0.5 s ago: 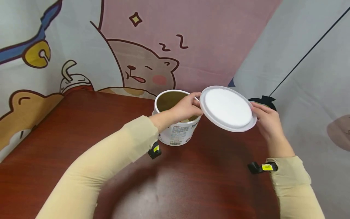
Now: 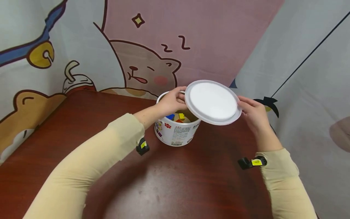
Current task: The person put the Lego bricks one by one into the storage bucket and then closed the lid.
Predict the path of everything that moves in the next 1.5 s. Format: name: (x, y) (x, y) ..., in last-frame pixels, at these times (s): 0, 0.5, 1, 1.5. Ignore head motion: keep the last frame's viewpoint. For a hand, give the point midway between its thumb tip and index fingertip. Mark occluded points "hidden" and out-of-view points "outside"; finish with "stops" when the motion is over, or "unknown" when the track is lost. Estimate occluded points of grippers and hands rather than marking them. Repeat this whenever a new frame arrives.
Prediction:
round white bucket lid: (213, 102) (202, 93) (196, 83) hidden
left hand: (192, 96) (180, 87) (171, 79) unknown
right hand: (241, 98) (231, 94) (223, 92) unknown

